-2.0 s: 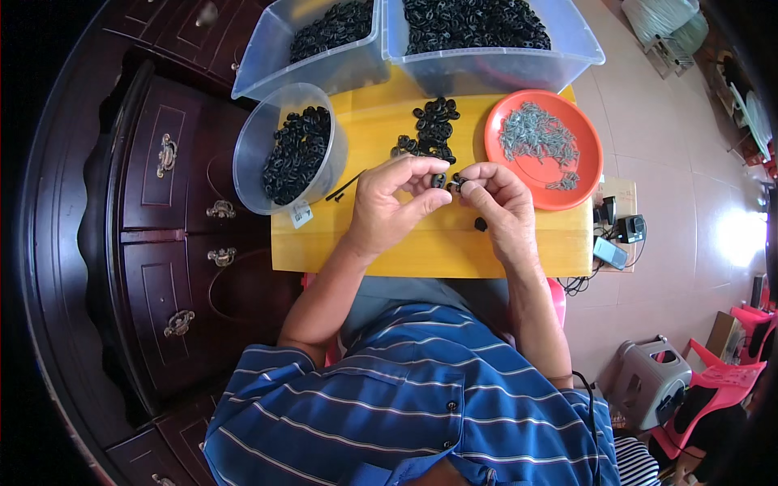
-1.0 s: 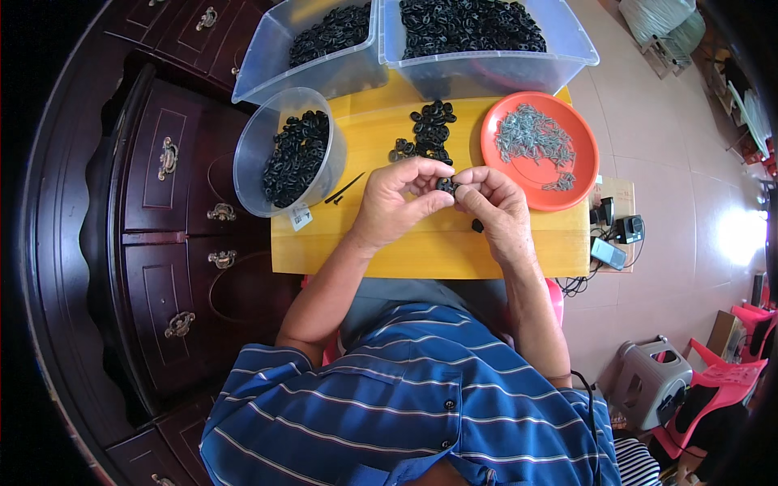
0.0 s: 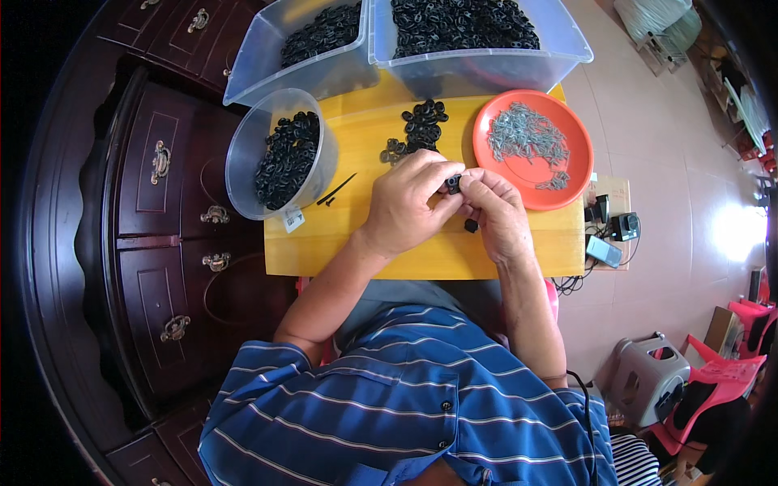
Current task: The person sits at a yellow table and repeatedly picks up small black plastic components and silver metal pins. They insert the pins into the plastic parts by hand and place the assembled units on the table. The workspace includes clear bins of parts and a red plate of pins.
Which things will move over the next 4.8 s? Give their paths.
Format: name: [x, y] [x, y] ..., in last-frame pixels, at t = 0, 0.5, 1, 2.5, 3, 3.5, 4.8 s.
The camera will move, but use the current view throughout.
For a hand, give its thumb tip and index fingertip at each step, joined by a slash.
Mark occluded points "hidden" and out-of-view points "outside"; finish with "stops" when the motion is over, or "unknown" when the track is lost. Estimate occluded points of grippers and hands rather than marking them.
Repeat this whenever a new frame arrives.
black oval plastic cap: [453, 183] [453, 185] [451, 184] [471, 211] [471, 211] hidden hidden
black plastic base piece: hidden hidden hidden hidden hidden [440, 184] [453, 250]
left hand: [458, 192]/[460, 170] [455, 195]/[461, 170] [454, 192]/[459, 171] [431, 195]/[430, 182] [430, 190]/[428, 185] [429, 178]/[428, 175] [512, 162]/[512, 159]
right hand: [468, 179]/[459, 183] [468, 178]/[460, 185] [464, 180]/[458, 187] [517, 161]/[507, 160] [509, 162]/[500, 161] [456, 178]/[441, 183] [463, 253]/[445, 242]

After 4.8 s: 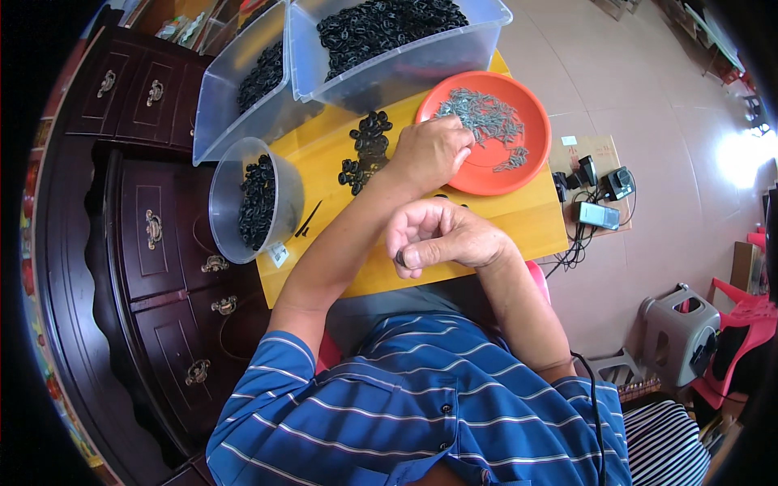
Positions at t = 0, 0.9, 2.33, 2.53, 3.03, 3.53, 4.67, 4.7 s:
black plastic base piece: [400, 259] [387, 237] [403, 186] [403, 187] [404, 187] [404, 186] [429, 162] [428, 161]
left hand: [466, 151]/[466, 147] [452, 143]/[452, 138] [384, 189]/[382, 167] [384, 189]/[382, 168] [386, 190]/[384, 169] [386, 188]/[384, 169] [406, 199]/[397, 192] [407, 198]/[398, 192]
right hand: [409, 260]/[393, 253] [391, 242]/[382, 231] [410, 188]/[407, 178] [409, 189]/[407, 177] [409, 191]/[408, 180] [410, 190]/[409, 179] [435, 165]/[437, 154] [435, 165]/[437, 153]

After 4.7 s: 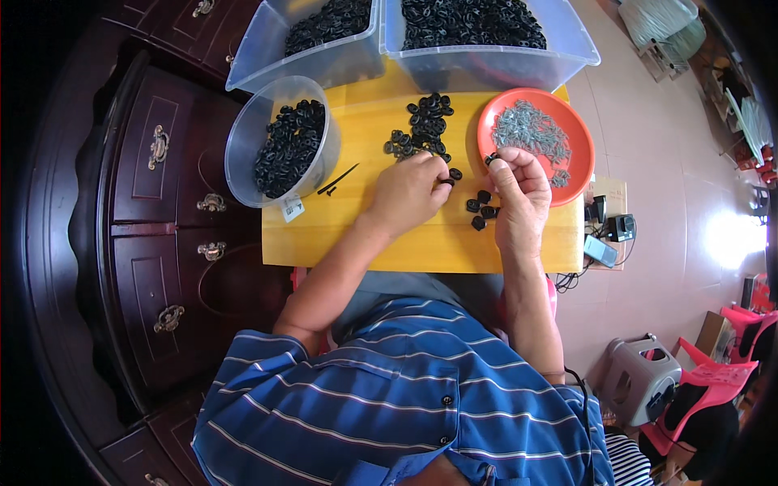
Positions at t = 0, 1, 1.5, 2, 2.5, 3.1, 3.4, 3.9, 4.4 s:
black plastic base piece: [491, 158] [462, 172] [473, 169] [470, 170] [464, 173] [461, 172] [461, 173] [459, 173] [456, 177]
black oval plastic cap: [446, 181] [445, 167] [430, 161] [432, 160] [439, 164] [445, 167] [449, 170] [453, 173] [452, 177]
left hand: [447, 186]/[441, 177] [450, 180]/[449, 156] [436, 169]/[438, 154] [439, 166]/[438, 155] [442, 178]/[446, 157] [444, 178]/[454, 156] [447, 183]/[453, 159] [450, 184]/[460, 164] [450, 188]/[463, 167]
right hand: [497, 163]/[501, 153] [471, 174]/[474, 164] [479, 169]/[482, 160] [476, 172]/[478, 162] [470, 174]/[471, 165] [468, 176]/[470, 165] [468, 176]/[470, 165] [467, 177]/[468, 167] [463, 175]/[457, 175]

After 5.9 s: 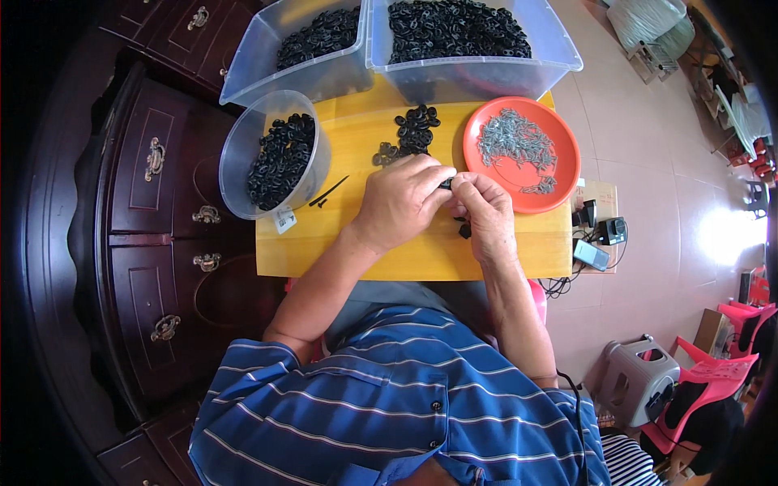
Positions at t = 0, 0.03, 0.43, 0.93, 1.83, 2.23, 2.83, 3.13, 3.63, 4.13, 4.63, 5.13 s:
black oval plastic cap: [445, 183] [444, 183] [436, 184] [473, 204] hidden hidden hidden hidden hidden hidden hidden hidden
black plastic base piece: hidden hidden hidden hidden hidden [446, 175] [427, 238] [424, 237] [425, 230] [442, 187] stops
left hand: [446, 191]/[450, 172] [445, 192]/[450, 173] [438, 197]/[439, 179] [457, 220]/[458, 201] [415, 177]/[412, 171] [437, 174]/[438, 175] [488, 164]/[489, 159] [496, 167]/[493, 163] [489, 156]/[488, 153] [430, 169]/[432, 166] [426, 186]/[435, 174] [425, 187]/[434, 176]
right hand: [459, 178]/[451, 186] [458, 179]/[451, 187] [476, 171]/[467, 177] [515, 166]/[506, 166] [449, 182]/[444, 187] [450, 180]/[451, 178] [432, 237]/[430, 227] [430, 240]/[424, 229] [432, 231]/[427, 221] [446, 190]/[445, 180] stops

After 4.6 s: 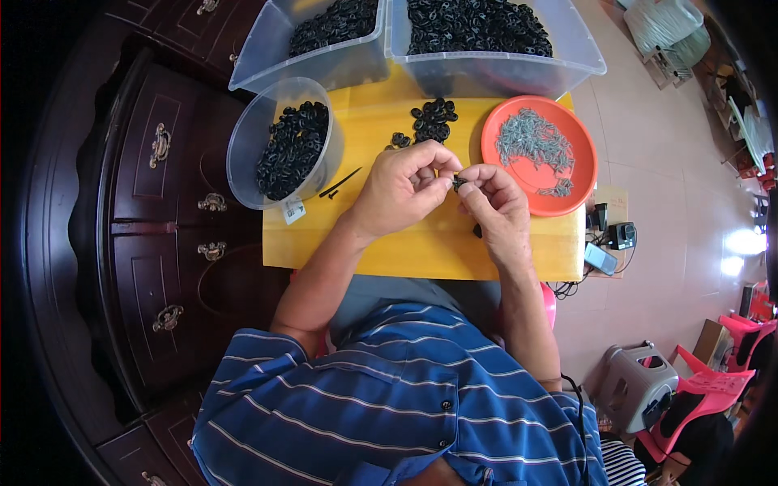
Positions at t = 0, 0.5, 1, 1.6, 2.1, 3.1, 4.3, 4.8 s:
black plastic base piece: [459, 181] [460, 181] [461, 182] [466, 180] [500, 167] [496, 167] [508, 161] [501, 164]
black oval plastic cap: [458, 181] [458, 181] [458, 181] [458, 181] [458, 181] hidden [498, 222] [485, 205]
left hand: [443, 182]/[453, 171] [442, 183]/[452, 173] [447, 184]/[455, 174] [453, 180]/[459, 169] [453, 183]/[458, 167] [456, 189]/[453, 177] [492, 231]/[502, 217] [496, 224]/[498, 214]
right hand: [465, 188]/[464, 177] [465, 187]/[464, 176] [462, 188]/[463, 180] [467, 186]/[467, 177] [503, 170]/[505, 161] [502, 170]/[501, 161] [514, 166]/[513, 158] [507, 167]/[507, 158]

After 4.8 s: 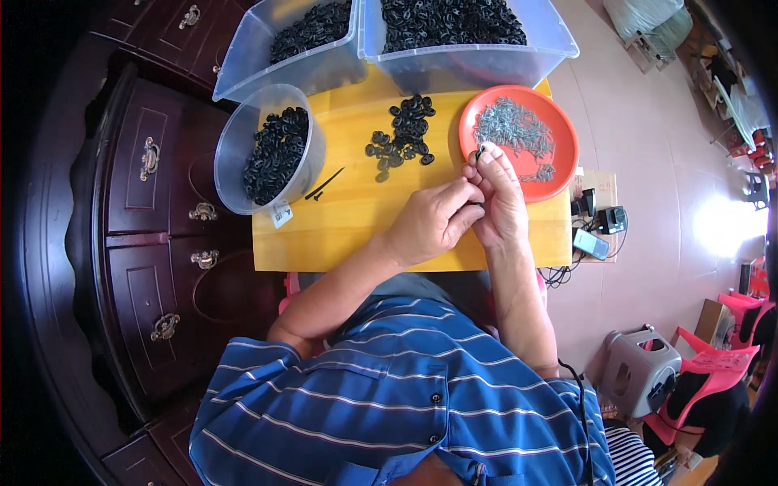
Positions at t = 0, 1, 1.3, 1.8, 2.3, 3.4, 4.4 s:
black plastic base piece: [479, 153] [450, 168] [446, 170] [443, 169] [443, 169] [454, 167] [447, 166]
black oval plastic cap: [466, 194] [431, 159] [430, 160] [435, 166] [439, 168] [450, 167] [444, 165]
left hand: [478, 213]/[479, 203] [430, 171]/[439, 149] [427, 170]/[440, 149] [429, 174]/[444, 156] [433, 173]/[450, 158] [452, 177]/[456, 153] [445, 178]/[454, 152]
right hand: [485, 156]/[484, 147] [455, 170]/[456, 160] [451, 173]/[451, 162] [450, 173]/[449, 163] [450, 173]/[448, 166] [466, 163]/[457, 163] [459, 163]/[449, 164]

